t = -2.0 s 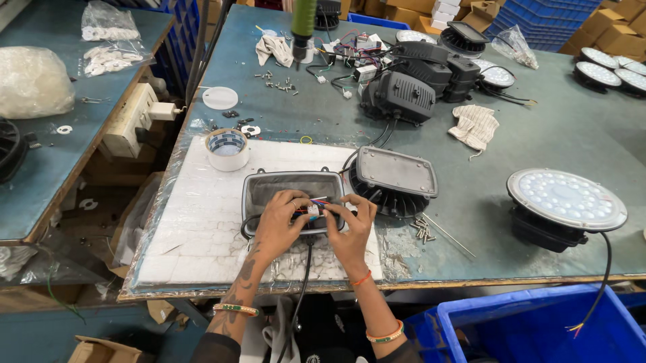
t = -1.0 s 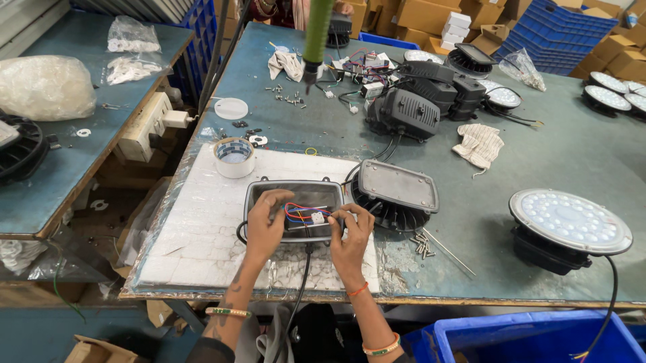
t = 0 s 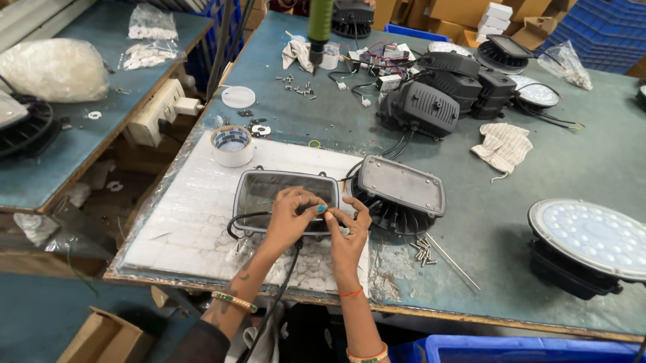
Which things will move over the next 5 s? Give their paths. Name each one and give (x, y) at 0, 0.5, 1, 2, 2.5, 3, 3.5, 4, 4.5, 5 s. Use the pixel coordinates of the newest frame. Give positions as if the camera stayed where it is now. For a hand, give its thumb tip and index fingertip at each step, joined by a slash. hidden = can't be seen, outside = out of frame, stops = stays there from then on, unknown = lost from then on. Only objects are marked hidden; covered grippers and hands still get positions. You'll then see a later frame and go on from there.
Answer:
black LED driver with wires and white connectors: (317, 214) (309, 217) (307, 211) (306, 213) (305, 212) (305, 213) (302, 212) stops
left hand: (320, 209)/(321, 204) (303, 223)/(311, 208) (296, 218)/(307, 208) (299, 219)/(306, 211) (300, 218)/(306, 209) (301, 218)/(307, 208) (302, 221)/(304, 210) (301, 219)/(304, 209) (298, 221)/(301, 208) (296, 216)/(302, 202)
right hand: (326, 215)/(326, 213) (321, 220)/(322, 215) (314, 225)/(314, 219) (318, 220)/(320, 218) (317, 221)/(323, 215) (315, 219)/(323, 212) (317, 216)/(316, 219) (313, 218)/(314, 216) (310, 225)/(314, 218) (308, 213)/(310, 207)

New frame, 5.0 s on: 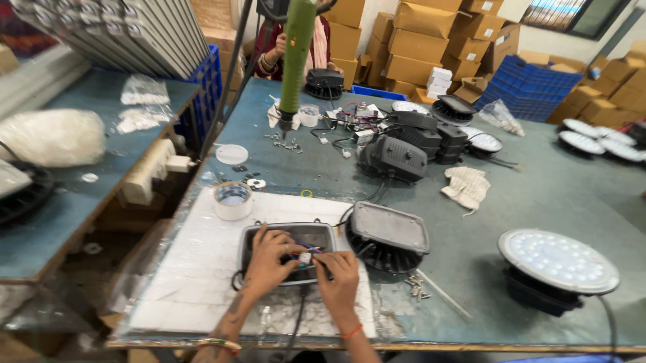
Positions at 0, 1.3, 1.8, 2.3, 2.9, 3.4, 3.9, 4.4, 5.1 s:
green electric screwdriver: (296, 58) (296, 58) (296, 58) (296, 58) (296, 58) (296, 58) (274, 61) (324, 135) (327, 188)
right hand: (314, 261)/(316, 255) (315, 272)/(316, 269) (315, 273)/(317, 270) (315, 269)/(316, 264) (325, 252)/(324, 245) (333, 99)/(361, 76) (283, 41)/(271, 51) (344, 126)/(310, 128) (334, 195)/(314, 191)

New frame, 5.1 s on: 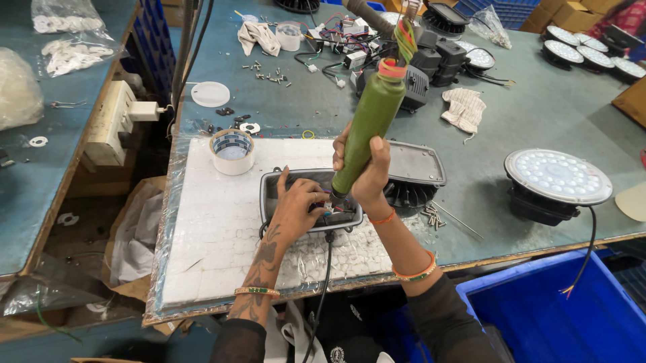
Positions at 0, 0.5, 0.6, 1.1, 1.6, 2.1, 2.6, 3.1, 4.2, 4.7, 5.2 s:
open grey lamp housing with black cable: (311, 200) (311, 200) (311, 200) (311, 200) (311, 200) (311, 200) (311, 200) (311, 200) (311, 200) (301, 175) (297, 172)
green electric screwdriver: (367, 131) (365, 140) (364, 139) (361, 143) (367, 144) (372, 140) (387, 133) (442, 76) hidden outside outside
black LED driver with wires and white connectors: (330, 210) (329, 210) (330, 210) (331, 209) (332, 210) (329, 212) (328, 214) (329, 207) (328, 195) (327, 166) (325, 160)
left hand: (326, 214)/(328, 201) (322, 210)/(327, 201) (321, 212)/(327, 201) (320, 209)/(328, 201) (322, 210)/(329, 201) (322, 210)/(327, 203) (321, 213)/(325, 208) (321, 213)/(330, 203) (314, 198)/(323, 193) (321, 162)/(314, 162) (317, 155)/(310, 161)
right hand: (380, 139)/(349, 135) (373, 152)/(345, 144) (373, 152)/(348, 143) (369, 156)/(344, 148) (374, 160)/(347, 151) (373, 154)/(341, 149) (372, 163)/(335, 164) (396, 112)/(378, 98) (345, 199)/(346, 194) (339, 155)/(338, 153) (340, 149)/(341, 146)

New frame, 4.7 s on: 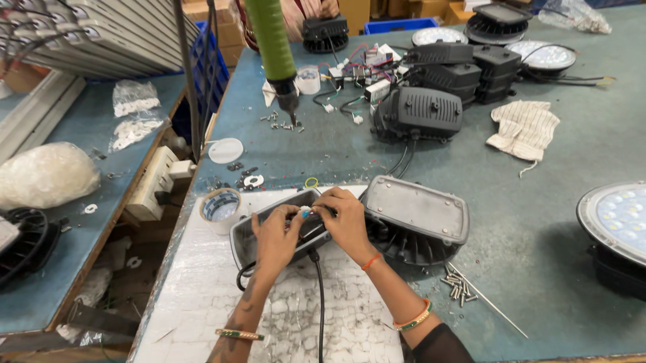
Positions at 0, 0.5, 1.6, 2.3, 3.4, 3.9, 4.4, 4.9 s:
open grey lamp housing with black cable: (282, 231) (282, 226) (279, 229) (279, 236) (277, 256) stops
black LED driver with wires and white connectors: (307, 220) (311, 212) (311, 215) (300, 229) (297, 260) (296, 264) (291, 261) (287, 265)
left hand: (302, 216)/(299, 214) (304, 205)/(303, 210) (307, 213)/(301, 213) (304, 231)/(297, 220) (289, 276)/(293, 257) (287, 279)/(294, 265) (267, 257)/(263, 235) (255, 277)/(253, 264)
right hand: (317, 208)/(316, 205) (319, 200)/(320, 197) (318, 202)/(318, 198) (320, 209)/(318, 189) (320, 238)/(339, 230) (320, 239)/(339, 232) (316, 238)/(333, 234) (306, 243)/(312, 232)

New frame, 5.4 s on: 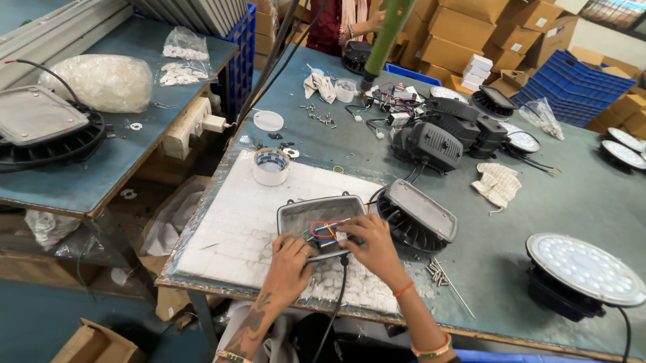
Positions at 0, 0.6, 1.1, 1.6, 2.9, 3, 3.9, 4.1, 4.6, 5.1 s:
left hand: (313, 264)/(314, 256) (280, 245)/(288, 235) (279, 290)/(298, 289) (294, 247)/(297, 241) (296, 208)/(304, 210) (302, 214)/(310, 217) (303, 227)/(308, 215) (301, 237)/(311, 219) (302, 239)/(310, 221) (322, 250)/(329, 240)
right hand: (342, 246)/(342, 230) (352, 228)/(349, 220) (355, 229)/(356, 223) (351, 229)/(354, 227) (338, 246)/(337, 223) (336, 248)/(337, 221) (336, 228)/(328, 220) (341, 225)/(331, 216) (331, 249)/(328, 233) (335, 251)/(333, 241)

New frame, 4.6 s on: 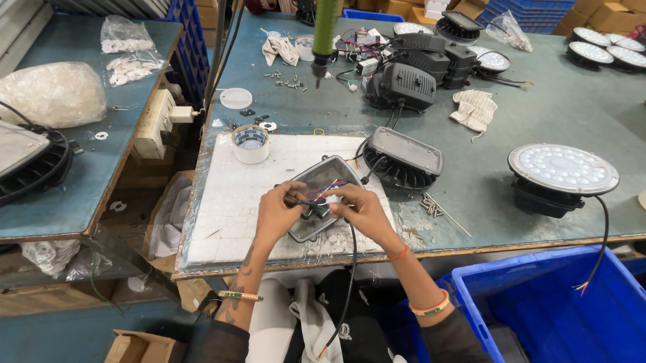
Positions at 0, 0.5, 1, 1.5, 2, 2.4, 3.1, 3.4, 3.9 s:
left hand: (300, 206)/(303, 187) (321, 211)/(325, 201) (316, 218)/(311, 210) (317, 202)/(312, 191) (311, 194)/(312, 184) (319, 202)/(316, 196) (321, 217)/(322, 206) (318, 208)/(321, 196) (312, 205)/(317, 191)
right hand: (329, 208)/(323, 194) (333, 209)/(329, 200) (340, 207)/(336, 191) (330, 203)/(330, 196) stops

